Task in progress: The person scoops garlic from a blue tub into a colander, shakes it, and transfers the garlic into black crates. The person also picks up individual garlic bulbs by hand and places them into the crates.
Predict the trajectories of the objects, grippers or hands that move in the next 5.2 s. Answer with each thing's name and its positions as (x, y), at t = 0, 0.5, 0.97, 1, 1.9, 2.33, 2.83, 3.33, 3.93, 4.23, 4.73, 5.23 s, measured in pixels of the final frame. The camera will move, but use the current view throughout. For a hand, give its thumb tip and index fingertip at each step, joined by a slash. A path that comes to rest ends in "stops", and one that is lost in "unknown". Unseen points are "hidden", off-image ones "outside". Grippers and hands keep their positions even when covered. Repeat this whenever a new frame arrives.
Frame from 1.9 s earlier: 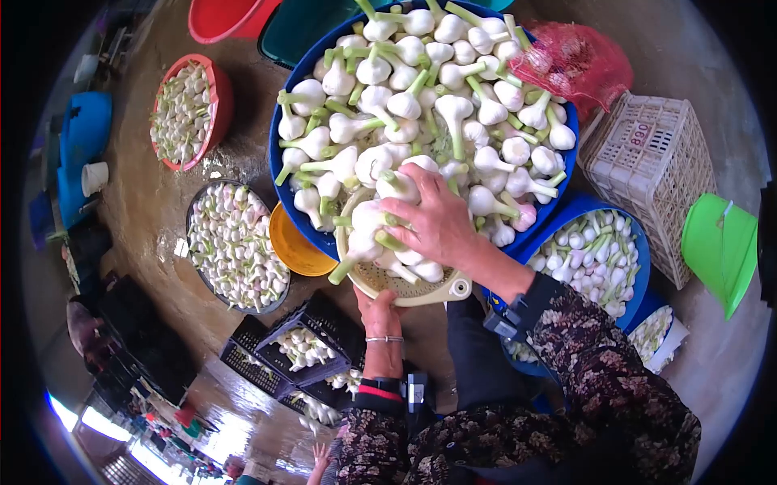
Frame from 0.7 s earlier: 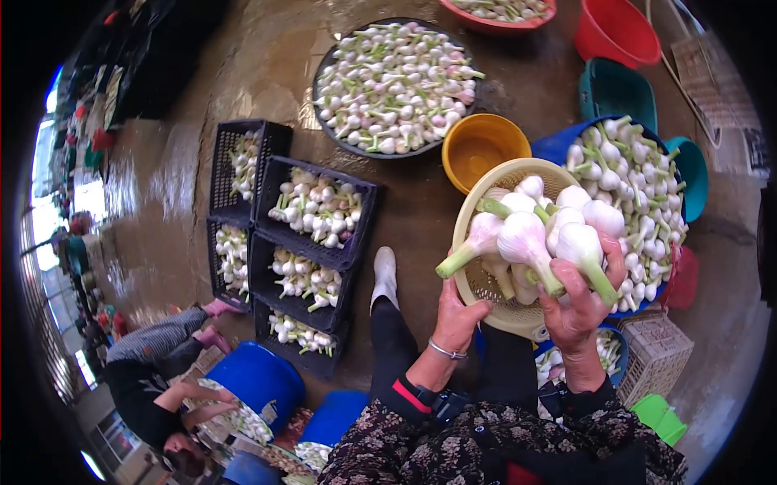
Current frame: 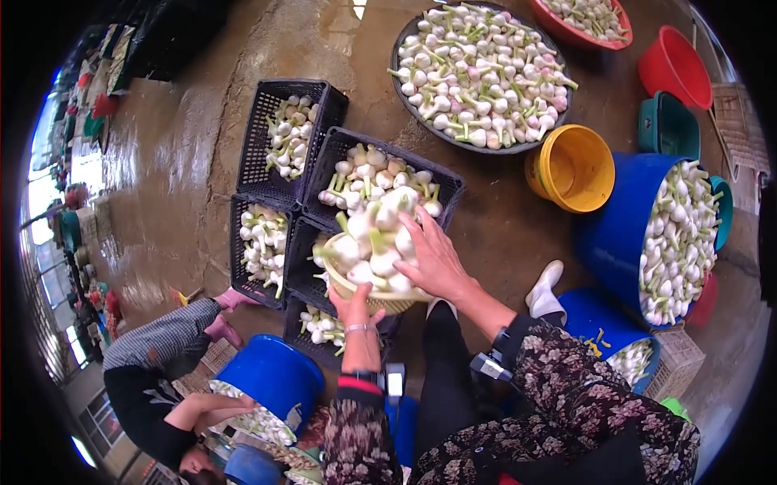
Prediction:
cream plastic colander: (376, 269) (355, 260) (380, 277) (385, 279) (718, 247) (699, 250) (678, 241) (657, 248) (662, 240) (661, 237) (654, 241) (653, 258)
bunch of garlic bulbs: (376, 242) (361, 245) hidden hidden hidden hidden hidden hidden hidden hidden hidden hidden
left hand: (370, 282)/(335, 281) (337, 262)/(320, 269) (358, 279)/(348, 285) (362, 284)/(353, 289) (706, 274)/(723, 223) (686, 276)/(704, 237) (672, 266)/(677, 225) (657, 277)/(647, 237) (661, 270)/(656, 233) (661, 267)/(653, 232) (654, 260)/(646, 232) (648, 263)/(643, 234)
right hand: (401, 258)/(405, 218) (380, 287)/(386, 279) (403, 297)/(408, 293) (408, 301)/(412, 297) (669, 308)/(671, 306) (670, 296)/(663, 297) (668, 272)/(669, 266) (671, 268)/(674, 260) (664, 274)/(671, 262) (676, 276)/(683, 266) (664, 266)/(668, 259) (684, 269)/(685, 262)

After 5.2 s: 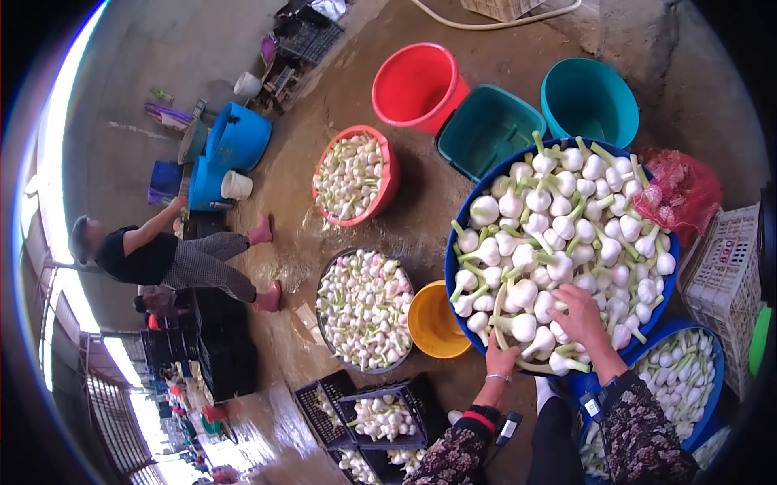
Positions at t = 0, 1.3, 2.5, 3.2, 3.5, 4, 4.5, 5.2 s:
cream plastic colander: (534, 325) (525, 340) outside outside outside (392, 484) (367, 416) (495, 303)
bunch of garlic bulbs: (538, 318) (513, 344) outside outside outside hidden hidden hidden
left hand: (516, 349)/(497, 328) (511, 391)/(497, 366) outside outside outside outside (365, 447)/(351, 436) (513, 354)/(476, 301)
right hand: (551, 313)/(557, 294) (515, 351)/(515, 330) outside outside outside outside (391, 454)/(388, 447) (618, 330)/(630, 315)

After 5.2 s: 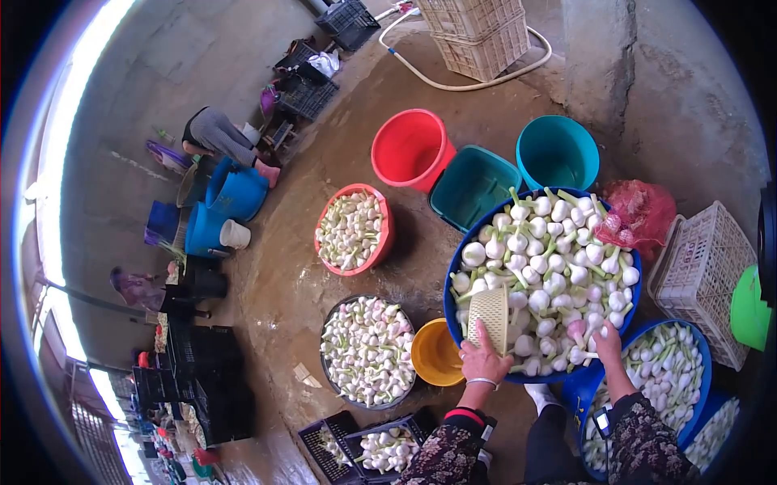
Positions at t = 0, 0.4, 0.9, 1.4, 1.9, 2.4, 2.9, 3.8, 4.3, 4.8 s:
cream plastic colander: (489, 321) (506, 320) (502, 329) (503, 339) (499, 335) (499, 341) (522, 334) (428, 430) outside outside
bunch of garlic bulbs: hidden hidden hidden hidden hidden (517, 331) (518, 331) (438, 416) outside outside
left hand: (508, 359)/(475, 321) (529, 350)/(494, 325) (528, 351)/(486, 337) (520, 354)/(481, 342) (519, 344)/(482, 340) (510, 355)/(481, 342) (510, 366)/(492, 345) (439, 461)/(414, 445) outside outside
right hand: (595, 335)/(604, 322) (581, 328)/(599, 312) (579, 319)/(590, 309) (535, 321)/(547, 297) (553, 294)/(560, 269) (519, 330)/(525, 304) (519, 344)/(519, 316) (429, 449)/(406, 432) outside outside

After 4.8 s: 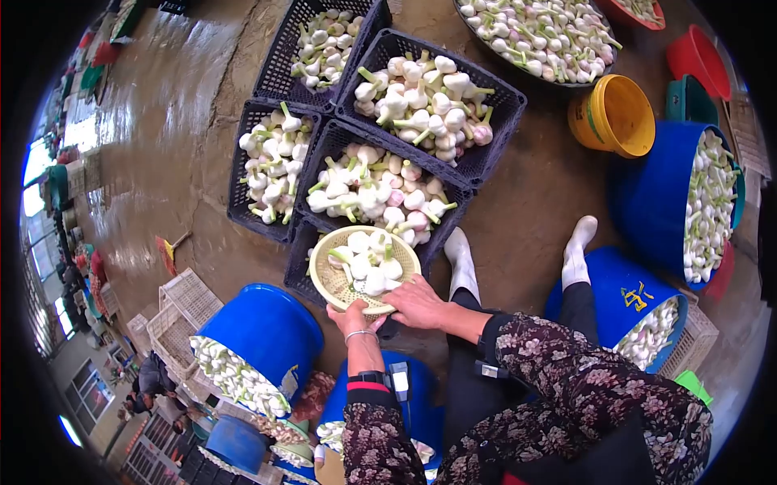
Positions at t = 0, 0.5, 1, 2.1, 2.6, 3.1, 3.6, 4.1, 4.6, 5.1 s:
cream plastic colander: (364, 269) (387, 272) (453, 261) (744, 206) (715, 200) (708, 188) (712, 173) (689, 177) (691, 187) (708, 187)
bunch of garlic bulbs: (368, 262) (381, 215) hidden hidden hidden hidden hidden hidden hidden hidden
bunch of garlic bulbs: hidden hidden hidden hidden hidden hidden hidden (700, 196) (702, 193) (722, 194)
left hand: (363, 301)/(332, 299) (374, 290)/(354, 289) (444, 287)/(407, 285) (734, 224)/(747, 199) (702, 226)/(720, 199) (697, 215)/(710, 183) (707, 189)/(711, 163) (690, 173)/(689, 155) (689, 187)/(688, 166) (708, 198)/(704, 173)
right hand: (395, 317)/(386, 298) (401, 307)/(407, 303) (475, 305)/(480, 298) (706, 269)/(704, 272) (697, 256)/(691, 261) (703, 237)/(696, 249) (708, 215)/(705, 224) (704, 216)/(704, 223) (708, 208)/(713, 214) (730, 212)/(733, 212)

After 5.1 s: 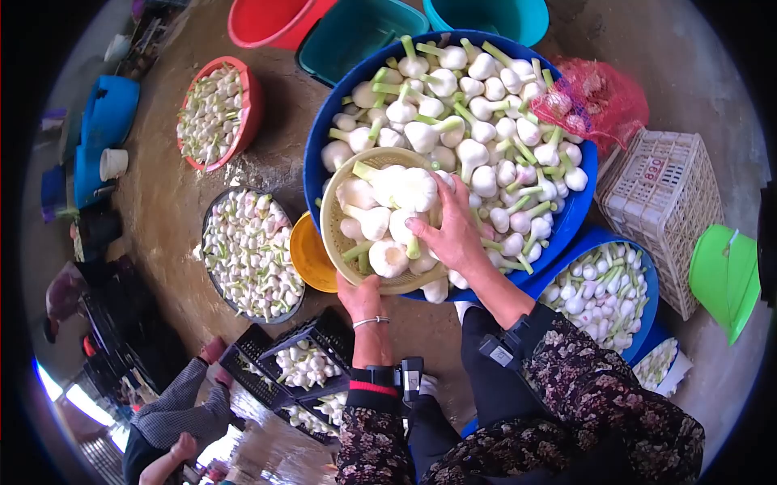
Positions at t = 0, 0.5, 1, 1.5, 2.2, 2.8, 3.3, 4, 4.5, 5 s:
cream plastic colander: (386, 221) (352, 298) (344, 445) (391, 466) (383, 442) (385, 455) (346, 453) (352, 394) (395, 243) (407, 207)
bunch of garlic bulbs: (388, 213) (343, 309) (334, 456) (380, 469) hidden hidden hidden hidden hidden hidden
left hand: (376, 279)/(352, 257) (368, 354)/(346, 337) (372, 465)/(359, 460) (402, 476)/(403, 476) (399, 451)/(404, 451) (393, 466)/(397, 466) (350, 472)/(344, 467) (351, 444)/(315, 416) (406, 295)/(336, 265) (432, 254)/(379, 243)
right hand: (410, 224)/(434, 173) (358, 327)/(348, 277) (333, 466)/(311, 452) (387, 474)/(372, 465) (373, 441)/(366, 431) (379, 452)/(370, 438) (346, 435)/(351, 429) (409, 368)/(409, 339) (527, 251)/(537, 235) (492, 203)/(505, 197)

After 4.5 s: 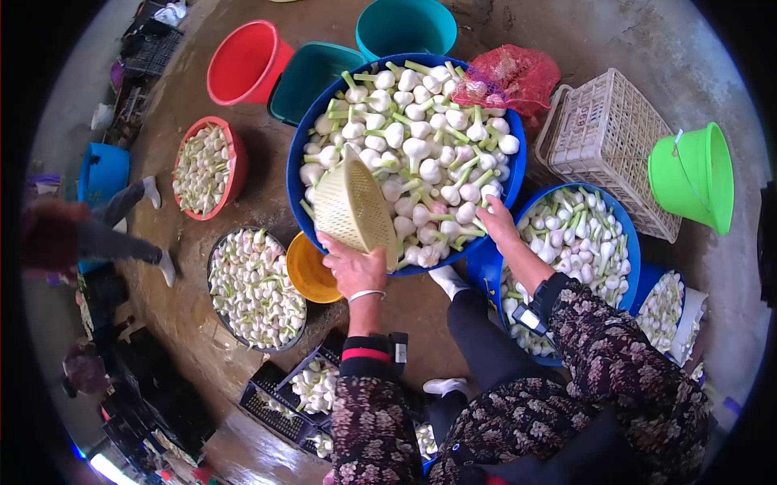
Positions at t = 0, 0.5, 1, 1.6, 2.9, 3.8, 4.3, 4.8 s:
cream plastic colander: (356, 212) (370, 200) (354, 192) (368, 211) (353, 408) (426, 472) (432, 475) (437, 463)
bunch of garlic bulbs: hidden hidden hidden (384, 197) (338, 419) (418, 475) (429, 473) (427, 459)
left hand: (374, 254)/(315, 236) (398, 233)/(353, 232) (377, 221)/(335, 218) (365, 236)/(347, 229) (386, 432)/(367, 423) (438, 479)/(442, 479) (446, 483)/(446, 479) (452, 471)/(456, 468)
right hand: (475, 209)/(484, 197) (442, 185)/(454, 179) (417, 186)/(419, 161) (389, 192)/(389, 161) (347, 431)/(318, 432) (437, 482)/(425, 483) (447, 474)/(446, 473) (451, 462)/(450, 461)

